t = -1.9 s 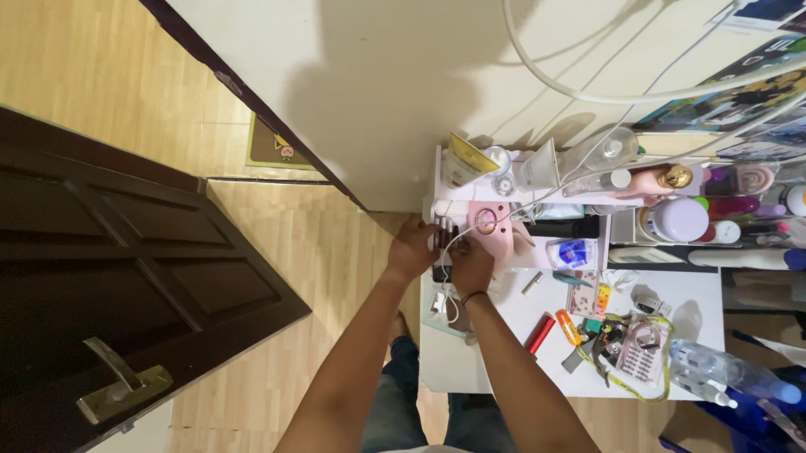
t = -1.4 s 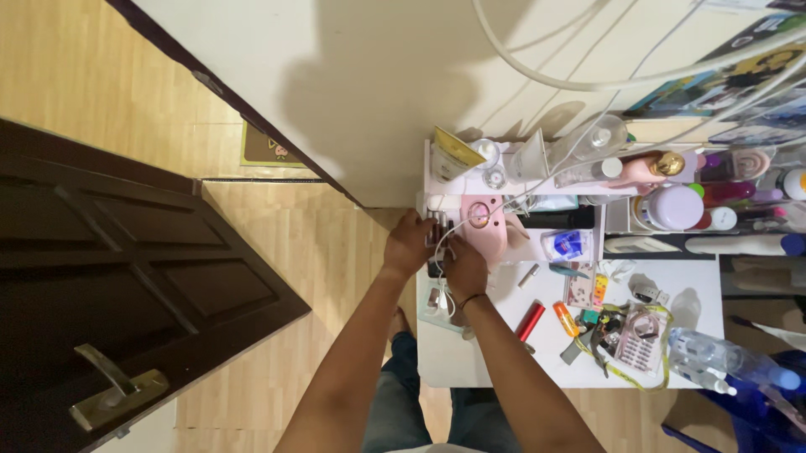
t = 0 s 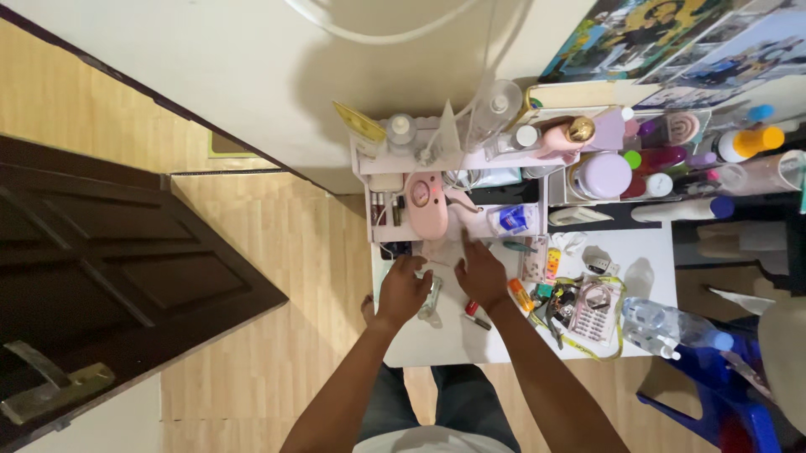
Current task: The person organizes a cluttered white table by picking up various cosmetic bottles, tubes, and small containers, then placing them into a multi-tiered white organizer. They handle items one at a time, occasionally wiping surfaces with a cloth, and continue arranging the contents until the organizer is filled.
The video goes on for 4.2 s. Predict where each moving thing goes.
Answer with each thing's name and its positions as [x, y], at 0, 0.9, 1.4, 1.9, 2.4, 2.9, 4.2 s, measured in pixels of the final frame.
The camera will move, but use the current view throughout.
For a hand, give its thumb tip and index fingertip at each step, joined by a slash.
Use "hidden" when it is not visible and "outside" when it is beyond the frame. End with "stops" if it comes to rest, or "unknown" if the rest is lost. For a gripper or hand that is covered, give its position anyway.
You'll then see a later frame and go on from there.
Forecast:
slim gray cosmetic tube: hidden [480, 252] [504, 305] [479, 295] [453, 284] [424, 273] [384, 210]
brown lip gloss with silver cap: [477, 321] [477, 321] [477, 321] [480, 322] [466, 318] [387, 274] [376, 209]
left hand: [429, 275]/[424, 264] [368, 302]/[367, 296] [443, 300]/[442, 293] [481, 309]/[468, 294] [449, 319]/[451, 303] [387, 284]/[385, 283] [375, 228]/[375, 216]
right hand: [461, 262]/[467, 228] [469, 255]/[484, 266] [509, 296]/[504, 297] [508, 319]/[512, 311] [486, 334]/[487, 333] [427, 288]/[432, 282] [380, 219]/[386, 216]

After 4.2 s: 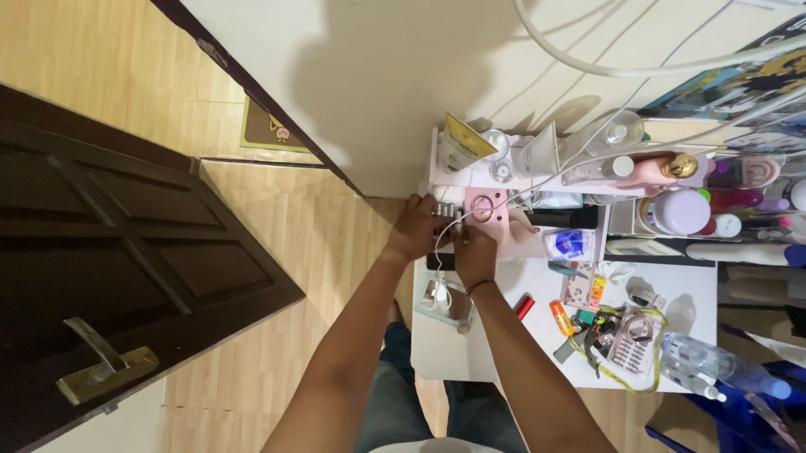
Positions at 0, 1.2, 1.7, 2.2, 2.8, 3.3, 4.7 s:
red cosmetic tube: [523, 307] [523, 307] [523, 307] [520, 302] [507, 321] [497, 316] [447, 245]
left hand: [447, 238]/[448, 227] [424, 236]/[423, 219] [443, 333]/[433, 322] [465, 351]/[451, 338] [487, 343]/[479, 323] [488, 342]/[482, 322] [443, 255]/[428, 240]
right hand: [454, 230]/[458, 228] [506, 293]/[507, 280] [569, 260]/[564, 241] [511, 314]/[525, 334] [519, 356]/[518, 342] [537, 334]/[534, 324] [471, 258]/[474, 249]

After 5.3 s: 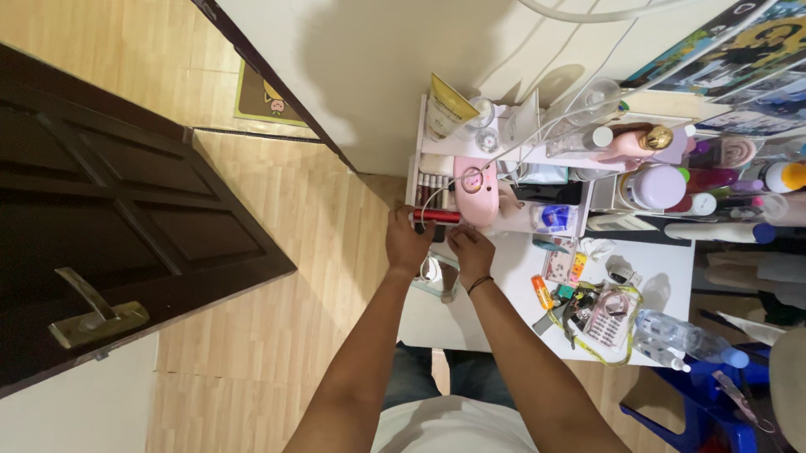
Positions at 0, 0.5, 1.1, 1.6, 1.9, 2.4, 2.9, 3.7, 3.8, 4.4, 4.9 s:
small clear container: [448, 298] [448, 298] [448, 298] [448, 298] [448, 298] [455, 292] [468, 313] [485, 307] [483, 304] [502, 299] hidden
small black and clear compact case: [621, 272] [621, 272] [621, 272] [621, 272] [621, 272] [621, 272] [621, 272] [621, 272] [635, 271] [644, 299] [559, 303]
left hand: [432, 222]/[413, 209] [435, 224]/[414, 209] [436, 224]/[417, 207] [439, 232]/[415, 210] [426, 262]/[400, 244] [424, 327]/[411, 307] [462, 335]/[455, 306] [509, 325]/[505, 307] [507, 312]/[508, 304] [524, 319]/[521, 285] [575, 337]/[562, 303]
right hand: [457, 233]/[455, 229] [457, 236]/[455, 232] [460, 233]/[458, 231] [470, 240]/[463, 236] [496, 277]/[491, 273] [456, 309]/[451, 296] [486, 318]/[481, 314] [632, 298]/[647, 285] [642, 287]/[659, 272] [679, 313]/[664, 307] [596, 315]/[575, 306]

